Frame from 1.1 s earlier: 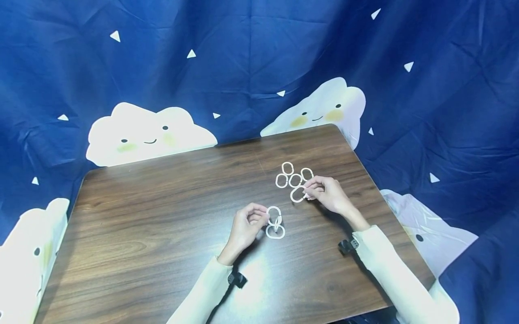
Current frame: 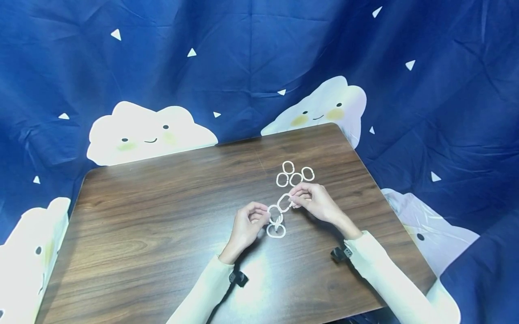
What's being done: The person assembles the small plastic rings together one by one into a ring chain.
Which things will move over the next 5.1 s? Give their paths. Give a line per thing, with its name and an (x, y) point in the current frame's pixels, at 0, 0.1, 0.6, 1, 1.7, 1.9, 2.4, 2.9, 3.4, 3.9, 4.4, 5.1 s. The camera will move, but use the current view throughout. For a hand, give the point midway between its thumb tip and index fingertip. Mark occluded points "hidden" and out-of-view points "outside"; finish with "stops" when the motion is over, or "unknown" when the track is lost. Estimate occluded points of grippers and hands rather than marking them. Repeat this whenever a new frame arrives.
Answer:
white plastic ring: (285, 202) (285, 202) (282, 204) (280, 207) (279, 208) (279, 209) (279, 210) (278, 210) (279, 206) (279, 206) stops
right hand: (296, 197) (296, 197) (293, 199) (291, 202) (290, 203) (289, 204) (289, 205) (288, 204) (290, 198) (288, 198) (287, 200) (285, 201)

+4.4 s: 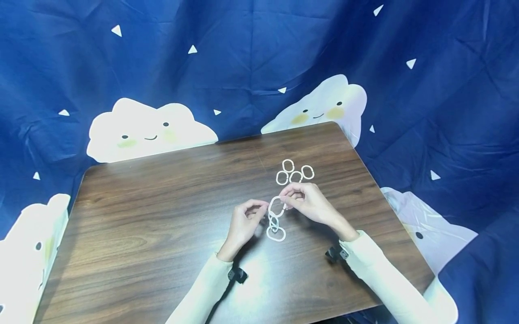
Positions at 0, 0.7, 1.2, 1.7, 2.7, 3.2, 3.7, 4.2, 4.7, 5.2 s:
white plastic ring: (308, 172) (308, 172) (308, 172) (308, 172) (307, 171) (308, 173) (310, 174) (310, 178) (307, 182) (306, 185)
right hand: (286, 198) (285, 199) (288, 192) (300, 179) (310, 169) (311, 171) (312, 172) stops

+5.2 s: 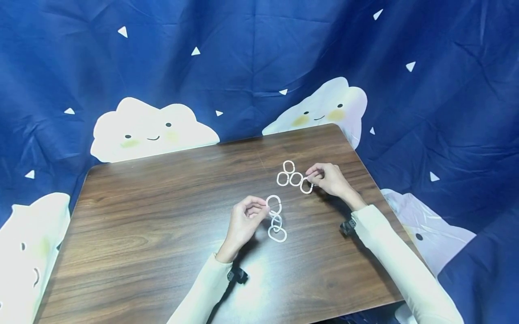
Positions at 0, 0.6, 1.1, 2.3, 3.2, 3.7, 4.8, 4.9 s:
white plastic ring: (307, 185) (299, 185) (296, 186) (290, 187) (282, 194) (281, 196) stops
right hand: (314, 177) (309, 180) (307, 181) (302, 184) (294, 189) (293, 192) stops

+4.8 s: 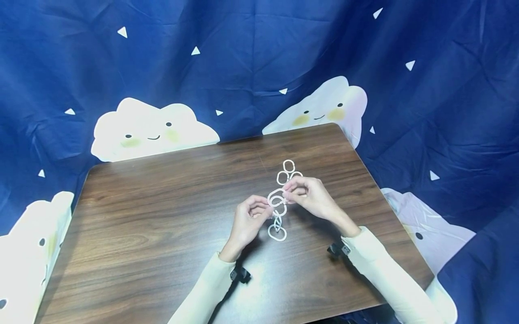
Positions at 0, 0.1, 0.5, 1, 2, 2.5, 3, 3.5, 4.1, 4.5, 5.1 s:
white plastic ring: (277, 197) (277, 197) (281, 193) (280, 194) (280, 192) (277, 193) (275, 191) stops
left hand: (278, 206) (278, 206) (278, 205) (277, 203) (278, 191) (277, 192) (275, 193) stops
right hand: (290, 193) (290, 193) (293, 188) (290, 186) (288, 185) (287, 183) (299, 170) (303, 167) (303, 171) (301, 176) (300, 178)

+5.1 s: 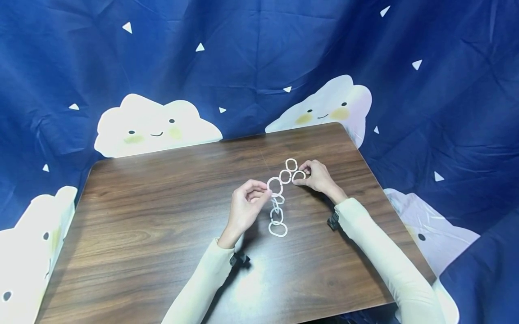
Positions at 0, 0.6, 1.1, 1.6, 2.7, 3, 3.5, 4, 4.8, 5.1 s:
white plastic ring: (278, 199) (276, 199) (274, 200) (270, 199) (265, 198) (265, 199) (264, 198) (263, 199) (263, 200) (261, 203)
white plastic ring: (275, 186) (273, 187) (270, 187) (266, 188) (260, 187) (260, 186) (260, 187) stops
white plastic ring: (299, 177) (300, 183) (296, 186) (290, 181) (275, 179) (271, 180) (266, 181) (265, 182) (262, 180) (261, 177)
left hand: (276, 190) (275, 191) (271, 191) (267, 191) (262, 191) stops
right hand: (303, 177) (304, 180) (305, 180) (301, 177) (285, 174) (282, 174) (276, 175) (275, 176) (273, 175) (271, 171)

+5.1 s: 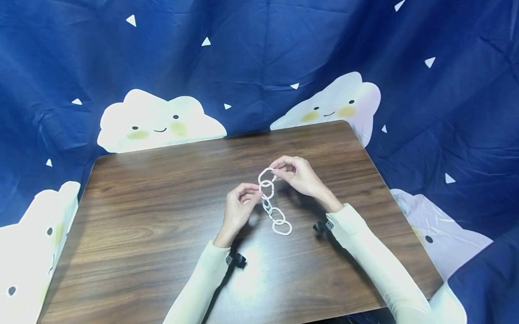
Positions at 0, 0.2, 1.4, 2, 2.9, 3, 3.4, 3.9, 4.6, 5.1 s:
white plastic ring: (268, 176) (266, 177) (261, 180) stops
left hand: (267, 191) (266, 190) (258, 181) stops
right hand: (277, 171) (275, 170) (268, 173) (263, 176) (285, 160) (289, 159) (298, 158) (301, 160) (302, 163) (305, 163)

